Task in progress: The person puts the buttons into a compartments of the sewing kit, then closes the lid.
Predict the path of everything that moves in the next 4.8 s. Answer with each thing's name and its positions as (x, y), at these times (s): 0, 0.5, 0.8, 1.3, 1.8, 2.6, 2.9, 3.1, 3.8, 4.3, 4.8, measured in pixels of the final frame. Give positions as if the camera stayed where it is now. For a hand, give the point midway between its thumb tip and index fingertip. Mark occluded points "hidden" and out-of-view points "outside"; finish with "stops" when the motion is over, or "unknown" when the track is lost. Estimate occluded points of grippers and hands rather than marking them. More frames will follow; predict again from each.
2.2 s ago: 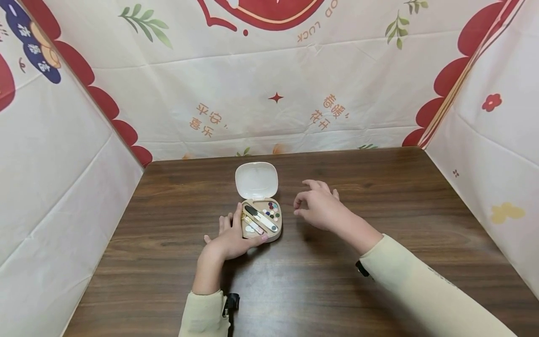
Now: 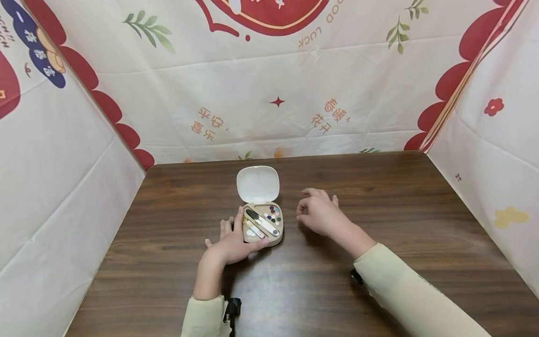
small white button: (298, 218) (271, 210) stops
right hand: (309, 219) (280, 213) (278, 212) (280, 210) (281, 211) (309, 214) (320, 224) (322, 226) (325, 224) (329, 226) (329, 228)

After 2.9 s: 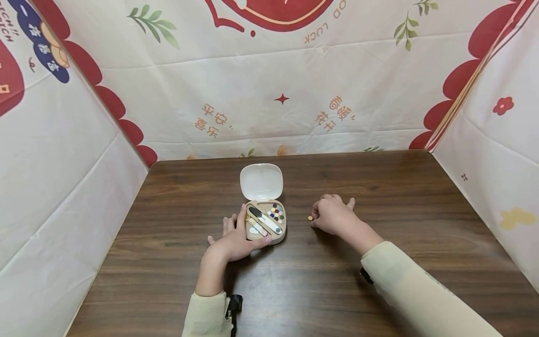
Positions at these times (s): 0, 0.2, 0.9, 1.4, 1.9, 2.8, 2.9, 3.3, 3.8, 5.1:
small grey button: (313, 225) (314, 225) (317, 224) (320, 225) (320, 227) (324, 225) (324, 224) (324, 222) (321, 217) (276, 203)
right hand: (324, 223) (326, 225) (329, 223) (332, 224) (332, 226) (334, 224) (333, 222) (333, 222) (332, 215) (287, 203)

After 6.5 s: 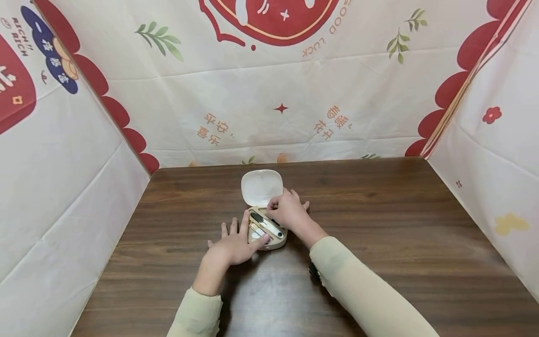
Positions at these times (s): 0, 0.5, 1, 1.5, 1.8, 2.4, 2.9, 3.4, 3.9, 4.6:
right hand: (277, 214) (285, 210) (310, 216) (316, 223) (318, 225) (321, 226) (321, 226) (319, 224) (313, 219) (303, 217)

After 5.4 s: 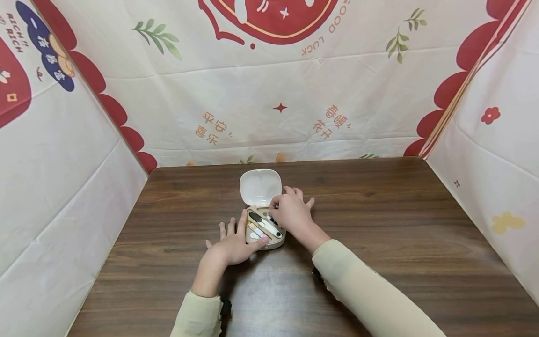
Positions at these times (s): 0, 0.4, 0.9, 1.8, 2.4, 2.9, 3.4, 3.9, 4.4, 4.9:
white sewing kit case with hinged lid: (264, 218) (264, 218) (264, 218) (276, 222) (276, 225) stops
right hand: (280, 213) (280, 212) (282, 201) (299, 179) (309, 186) (305, 185) (303, 185) (304, 187) (304, 188) (302, 194)

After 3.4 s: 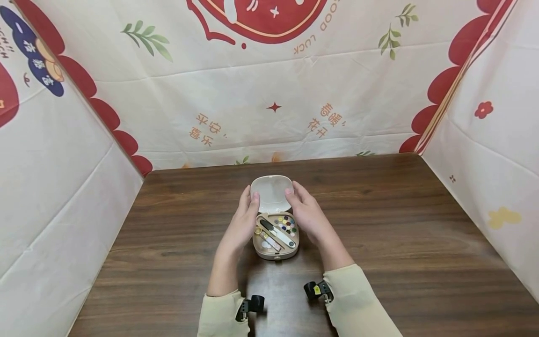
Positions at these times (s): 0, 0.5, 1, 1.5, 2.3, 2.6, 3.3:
right hand: (299, 185) (300, 186) (300, 187) (298, 193) (297, 205) (293, 215) (289, 233)

